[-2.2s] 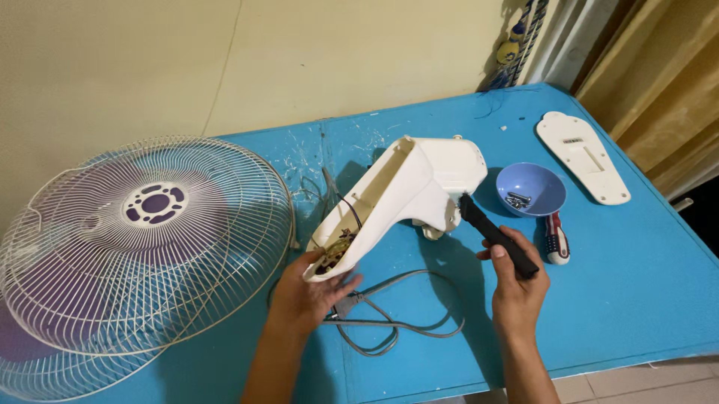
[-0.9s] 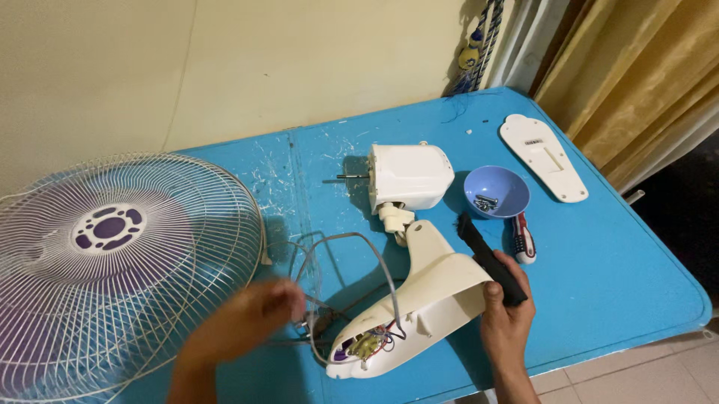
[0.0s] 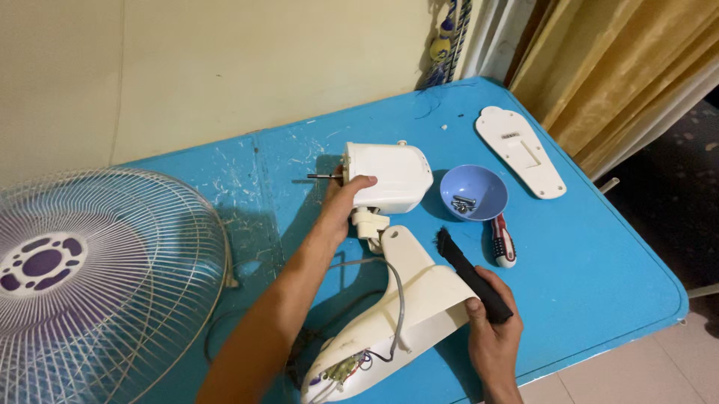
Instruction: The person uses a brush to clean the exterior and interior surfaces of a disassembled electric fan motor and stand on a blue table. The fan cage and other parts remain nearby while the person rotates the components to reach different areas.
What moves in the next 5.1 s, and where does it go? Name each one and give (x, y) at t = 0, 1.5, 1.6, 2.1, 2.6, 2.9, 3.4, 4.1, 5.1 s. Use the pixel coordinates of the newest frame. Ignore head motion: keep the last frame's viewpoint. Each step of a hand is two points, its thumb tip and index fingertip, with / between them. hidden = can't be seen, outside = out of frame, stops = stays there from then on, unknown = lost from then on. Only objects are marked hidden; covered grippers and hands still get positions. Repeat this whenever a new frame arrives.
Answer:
white fan motor housing: (388, 177) (131, 125) (159, 129) (255, 142) (249, 117) (245, 110) (247, 114) (397, 120) (432, 120)
white fan stand with purple panel: (393, 320) (317, 256) (320, 251) (276, 289) (294, 291) (317, 287) (316, 283) (318, 317) (328, 311)
black cleaning brush: (473, 276) (384, 229) (368, 221) (349, 212) (332, 205) (335, 193) (347, 179) (359, 187) (365, 191)
left hand: (371, 180)/(361, 161) (272, 139)/(62, 160) (293, 146)/(91, 165) (333, 166)/(188, 151) (325, 156)/(183, 93) (305, 155)/(157, 96) (278, 177)/(124, 139) (325, 197)/(175, 142) (329, 205)/(173, 137)
right hand: (469, 294)/(480, 273) (378, 247)/(388, 218) (357, 237)/(368, 211) (316, 220)/(337, 183) (291, 226)/(320, 177) (305, 228)/(325, 180) (312, 228)/(341, 177) (322, 243)/(339, 184) (325, 242)/(349, 182)

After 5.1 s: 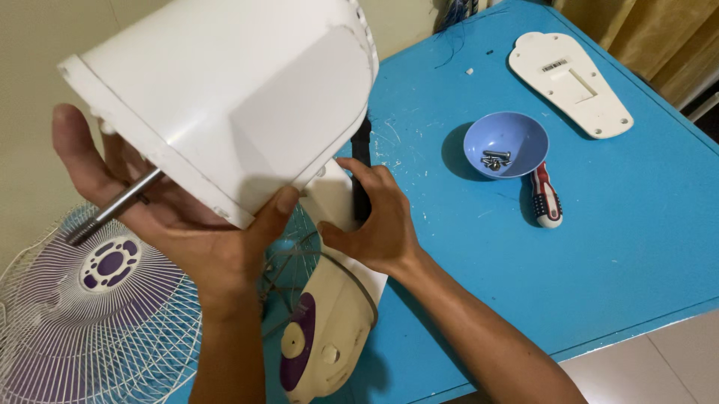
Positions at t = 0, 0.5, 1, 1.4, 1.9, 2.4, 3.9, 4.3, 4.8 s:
white fan motor housing: (230, 101) (263, 124) (212, 134) (233, 176) (230, 229) (271, 227) (251, 181) (271, 170) (243, 159)
white fan stand with purple panel: (335, 303) (345, 307) (372, 329) (349, 365) (354, 403) outside (358, 331) (355, 335) (348, 323)
black cleaning brush: (361, 168) (362, 193) (369, 186) (394, 227) (437, 306) (430, 330) (394, 228) (393, 230) (383, 212)
left hand: (295, 200)/(83, 159) (282, 205)/(128, 139) (212, 216)/(171, 164) (208, 244)/(190, 204) (224, 315)/(214, 280) (255, 317)/(238, 278) (269, 241)/(175, 227) (290, 243)/(183, 212) (282, 221)/(165, 204)
right hand: (323, 230)/(342, 161) (331, 231)/(334, 174) (364, 248)/(348, 178) (378, 316)/(380, 216) (399, 390)/(417, 278) (377, 402)/(403, 295) (372, 264)/(389, 212) (367, 278)/(386, 217) (360, 255)/(371, 196)

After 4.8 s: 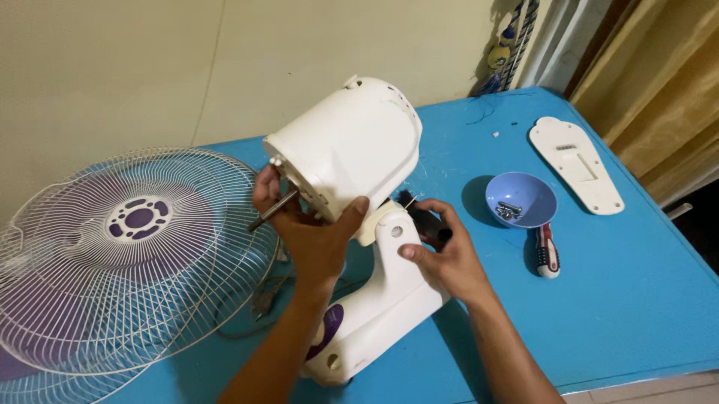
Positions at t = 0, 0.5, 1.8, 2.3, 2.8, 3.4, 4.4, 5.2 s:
white fan motor housing: (346, 148) (357, 149) (410, 192) (415, 173) (416, 172) (414, 171) (414, 167) (411, 163)
white fan stand with purple panel: (376, 309) (390, 307) (398, 337) (402, 341) (391, 343) (383, 351) (384, 359) (389, 350)
black cleaning brush: (427, 222) (426, 207) hidden (479, 266) (453, 350) (432, 327) (435, 326) (453, 366)
left hand: (361, 203)/(275, 167) (386, 198)/(291, 163) (451, 265)/(383, 215) (452, 235)/(362, 201) (459, 226)/(357, 181) (472, 256)/(356, 174) (464, 237)/(358, 174) (460, 229)/(357, 167)
right hand: (402, 252)/(418, 208) (408, 229)/(418, 199) (416, 247)/(447, 196) (452, 264)/(463, 243) (446, 369)/(440, 339) (427, 340)/(421, 309) (423, 337)/(421, 307) (446, 379)/(438, 347)

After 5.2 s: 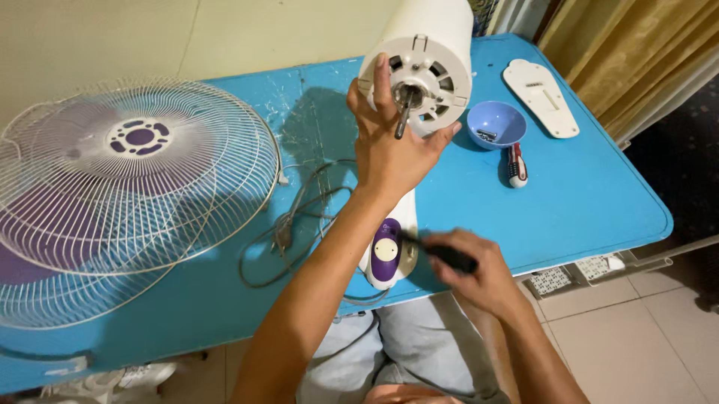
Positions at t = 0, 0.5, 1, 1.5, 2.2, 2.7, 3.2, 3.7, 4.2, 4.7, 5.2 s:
white fan motor housing: (420, 62) (418, 71) (417, 66) (421, 66) (420, 63) (420, 59) (417, 61) (385, 57) (381, 50) (392, 55) (389, 57)
white fan stand with purple panel: (393, 230) (397, 225) (394, 223) (385, 227) (393, 225) (393, 215) (389, 218) (391, 211) (386, 209) stops
black cleaning brush: (440, 251) (451, 255) (435, 251) (427, 214) (514, 163) (488, 59) (484, 59) (449, 41) (479, 60) (463, 116) (456, 192)
left hand: (454, 130)/(376, 60) (451, 131)/(374, 61) (454, 133)/(379, 59) (456, 130)/(380, 47) (454, 133)/(375, 54) (383, 109)/(359, 61) (393, 117)/(406, 96) (383, 116)/(334, 69) (373, 99)/(362, 67) (396, 111)/(332, 55) (399, 108)/(328, 58)
right hand: (435, 262)/(428, 237) (448, 265)/(443, 247) (430, 261)/(427, 242) (421, 233)/(410, 205) (479, 168)/(493, 146) (446, 86)/(483, 52) (447, 84)/(477, 54) (425, 73)/(445, 38) (463, 83)/(474, 52) (439, 121)/(451, 92) (451, 200)/(450, 171)

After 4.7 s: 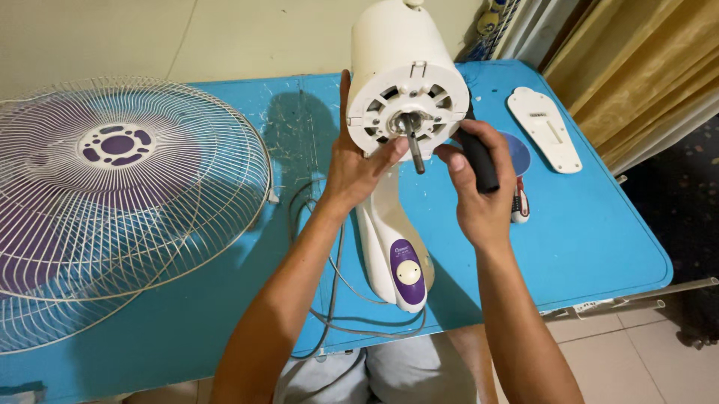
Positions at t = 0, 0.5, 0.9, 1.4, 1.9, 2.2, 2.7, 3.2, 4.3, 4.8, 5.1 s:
white fan motor housing: (406, 81) (402, 82) (401, 75) (407, 78) (404, 77) (405, 86) (407, 92) stops
black cleaning brush: (477, 151) (463, 228) (412, 248) (431, 202) (427, 211) (432, 217) (466, 281) (467, 273) (488, 279) (478, 311) (424, 325)
right hand: (453, 156)/(466, 124) (458, 236)/(457, 205) (415, 256)/(411, 230) (422, 220)/(427, 197) (421, 219)/(424, 197) (431, 222)/(428, 211) (467, 274)/(460, 266) (470, 270)/(463, 264) (493, 284)/(487, 279) (474, 310)/(470, 302) (418, 334)/(418, 313)

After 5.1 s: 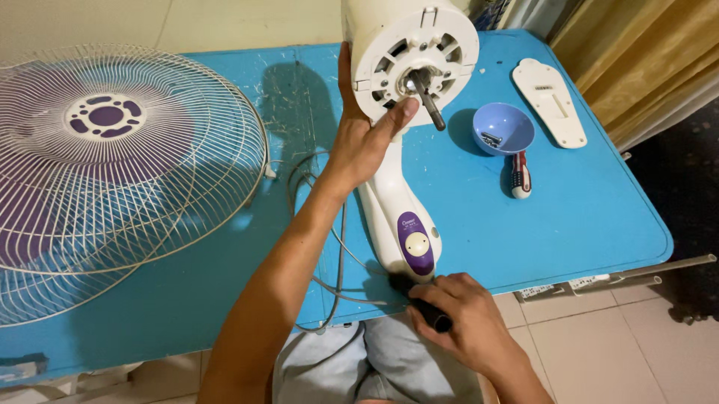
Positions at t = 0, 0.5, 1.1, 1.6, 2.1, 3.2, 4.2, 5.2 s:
white fan motor housing: (410, 56) (412, 52) (404, 38) (400, 49) (392, 59) (387, 56) (378, 59) (374, 58)
white fan stand with purple panel: (397, 209) (386, 195) (388, 214) (391, 230) (403, 220) (406, 213) (392, 193) (386, 181)
black cleaning brush: (421, 302) (390, 217) (414, 204) (412, 148) hidden (459, 83) (442, 111) (436, 173)
left hand: (412, 103)/(336, 47) (414, 103)/(354, 43) (407, 102)/(338, 45) (417, 111)/(359, 54) (433, 131)/(348, 89) (431, 144)/(372, 80) (364, 134)/(363, 94) (368, 124)/(363, 87)
right hand: (414, 311)/(416, 290) (380, 240)/(385, 219) (414, 214)/(414, 192) (380, 146)/(419, 114) (395, 128)/(394, 107) (390, 138)/(460, 68) (399, 150)/(424, 64) (444, 194)/(448, 168)

